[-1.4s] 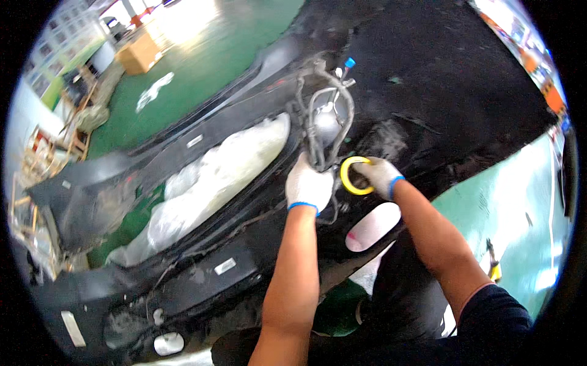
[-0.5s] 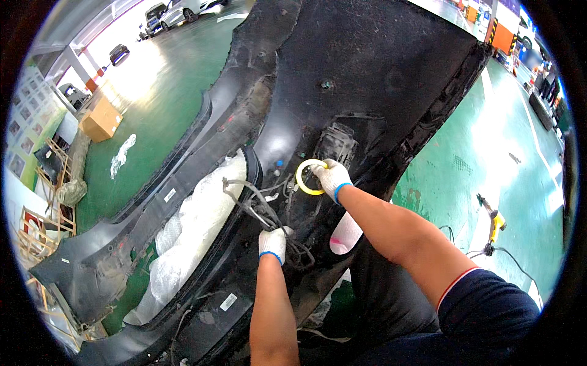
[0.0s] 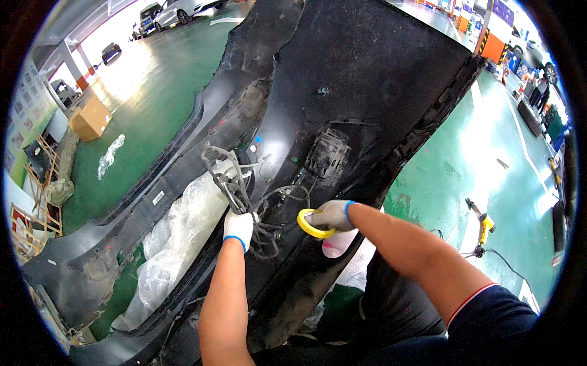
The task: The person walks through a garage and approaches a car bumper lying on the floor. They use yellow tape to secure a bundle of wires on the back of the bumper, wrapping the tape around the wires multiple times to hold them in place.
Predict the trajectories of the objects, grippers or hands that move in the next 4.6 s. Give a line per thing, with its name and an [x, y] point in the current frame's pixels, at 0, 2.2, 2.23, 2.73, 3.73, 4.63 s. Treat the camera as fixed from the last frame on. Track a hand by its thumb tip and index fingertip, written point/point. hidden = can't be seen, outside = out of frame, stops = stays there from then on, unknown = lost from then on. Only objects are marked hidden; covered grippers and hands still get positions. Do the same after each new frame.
yellow tape roll: [316, 223] [299, 260] [299, 260] [301, 248] [301, 226] [298, 229]
gray wire harness bundle: [245, 201] [280, 233] [280, 232] [281, 225] [277, 215] [275, 222]
left hand: [256, 218]/[252, 210] [297, 252]/[272, 242] [297, 252]/[275, 241] [292, 242]/[290, 234] [292, 232]/[294, 219] [287, 234]/[290, 226]
right hand: [304, 218]/[307, 227] [272, 238]/[275, 235] [271, 238]/[274, 234] [281, 232]/[289, 224] [304, 218]/[301, 209] [301, 209]/[305, 201]

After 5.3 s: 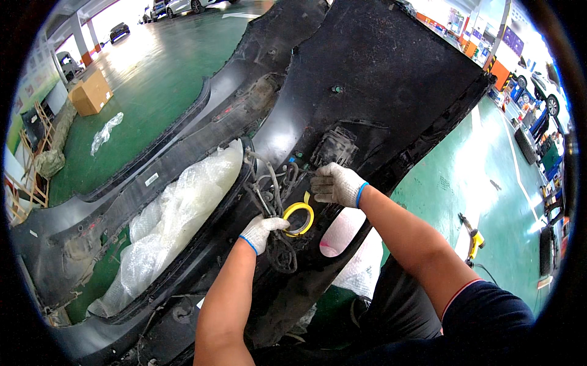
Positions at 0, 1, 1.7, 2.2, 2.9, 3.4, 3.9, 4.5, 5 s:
yellow tape roll: [297, 220] [287, 214] [291, 214] [275, 223] [259, 232] hidden hidden [261, 217] [319, 228]
gray wire harness bundle: [276, 212] [282, 210] [284, 212] [286, 210] [287, 227] [288, 221] [302, 199] [306, 192] [276, 219]
left hand: [286, 223]/[288, 217] [293, 230]/[288, 222] [282, 207]/[288, 215] [286, 205]/[290, 213] [288, 224]/[296, 230] [297, 218]/[297, 220] [312, 223]/[302, 218] [313, 224]/[305, 219] [287, 226]/[285, 228]
right hand: [319, 176]/[314, 181] [292, 219]/[294, 213] [286, 218]/[291, 212] [298, 218]/[298, 216] [288, 228]/[283, 226] [295, 180]/[293, 174] [263, 207]/[266, 203] [257, 198]/[260, 194] [309, 224]/[313, 215]

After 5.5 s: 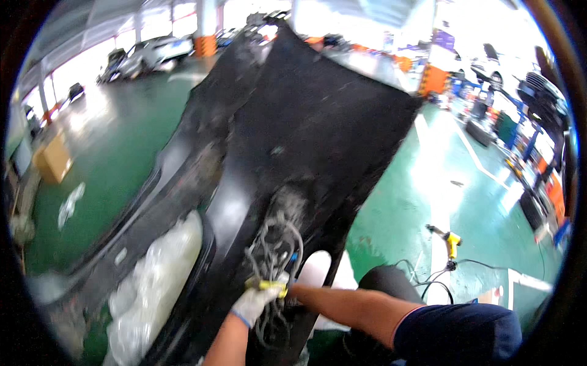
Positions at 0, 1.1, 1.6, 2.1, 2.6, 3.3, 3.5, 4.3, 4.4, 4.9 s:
yellow tape roll: hidden hidden hidden [258, 300] [263, 283] [251, 295] [249, 286] [260, 299] [266, 301] [267, 302]
gray wire harness bundle: [273, 279] [247, 284] [245, 286] [243, 289] [234, 292] [230, 286] [230, 286] [229, 291] [232, 291] [235, 285]
left hand: [277, 288]/[280, 284] [235, 282]/[249, 295] [243, 300]/[232, 287] [231, 286]/[233, 288] [223, 288]/[219, 291] [243, 301]/[238, 297] [234, 305]/[237, 304] [218, 290]/[219, 295] [217, 290]/[218, 296] [229, 297]/[220, 293]
right hand: [266, 287]/[267, 281] [244, 287]/[241, 288] [241, 285]/[240, 288] [255, 271]/[247, 281] [268, 283]/[252, 268] [252, 294]/[240, 274] [257, 296]/[241, 271] [239, 294]/[251, 289] [240, 295]/[253, 289] [243, 296]/[257, 292]

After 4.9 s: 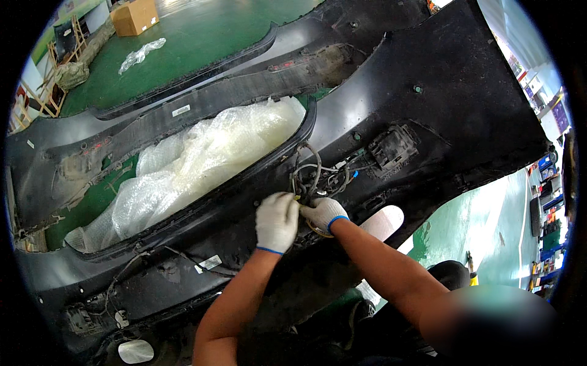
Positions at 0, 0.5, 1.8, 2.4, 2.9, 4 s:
yellow tape roll: [320, 228] hidden [289, 209] [283, 205] [307, 191] [303, 214]
gray wire harness bundle: [304, 194] [307, 198] [312, 204] [323, 203] [326, 223] [344, 218]
left hand: [291, 203]/[282, 194] [305, 219]/[288, 203] [291, 214]/[292, 210] [288, 203]/[287, 198] [322, 221]/[293, 201] [332, 243]/[325, 238]
right hand: [302, 209]/[314, 212] [302, 210]/[310, 211] [304, 218]/[296, 212] [325, 228]/[327, 225] [312, 203]/[314, 194] [304, 214]/[292, 209]

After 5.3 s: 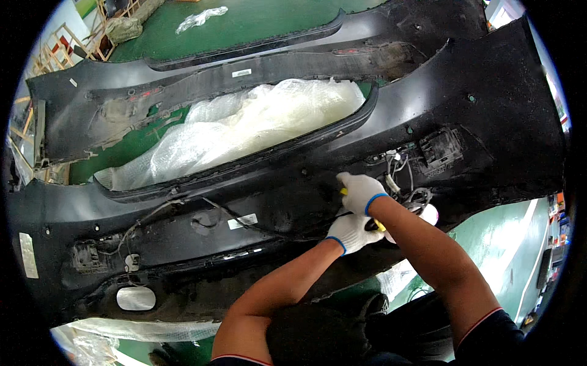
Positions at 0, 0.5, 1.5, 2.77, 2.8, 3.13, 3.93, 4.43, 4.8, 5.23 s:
yellow tape roll: [346, 192] [426, 196] [396, 206] [383, 176] [378, 177] [377, 171] [387, 148] [412, 174] [367, 194] [350, 190]
gray wire harness bundle: [390, 209] [375, 204] [376, 194] [393, 189] [392, 188] [391, 189] [407, 183] [376, 174] [391, 161] [373, 181]
left hand: [380, 235]/[365, 216] [362, 216]/[361, 213] [379, 178]/[371, 180] [402, 190]/[396, 196] [401, 188]/[396, 193] [389, 176]/[394, 189] [418, 197]/[406, 179] [385, 167]/[375, 173] [395, 145]/[388, 153] [376, 167]/[356, 162]
right hand: [345, 201]/[344, 176] [426, 191]/[420, 180] [394, 195]/[391, 186] [375, 188]/[366, 180] [376, 188]/[367, 180] [383, 190]/[375, 178] [394, 154]/[395, 140] [410, 176]/[407, 166] [376, 189]/[369, 184] [353, 181]/[340, 176]

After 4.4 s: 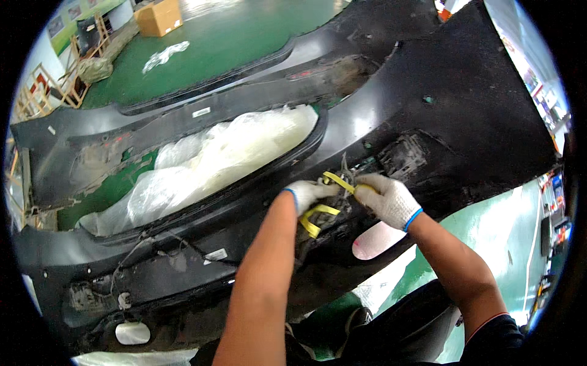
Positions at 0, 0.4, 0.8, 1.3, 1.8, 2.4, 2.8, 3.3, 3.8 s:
yellow tape roll: [366, 193] [330, 216] [312, 215] [294, 213] [288, 189] [337, 186] [342, 181] [351, 187] [373, 153]
gray wire harness bundle: [328, 199] [339, 185] [327, 205] [320, 219] [323, 207] [323, 209] [329, 210] [332, 211] [328, 161]
left hand: [340, 189]/[334, 195] [347, 166]/[343, 174] [329, 192]/[313, 188] [293, 207]/[284, 199] [284, 187]/[279, 178] [327, 185]/[328, 175] [337, 185]/[333, 174] [337, 235]/[312, 197] [321, 177]/[320, 158]
right hand: [363, 196]/[360, 185] [337, 210]/[331, 206] [315, 205]/[302, 202] [304, 222]/[294, 215] [337, 205]/[320, 202] [325, 190]/[329, 203] [346, 185]/[364, 163] [357, 188]/[357, 177] [384, 161]/[383, 151]

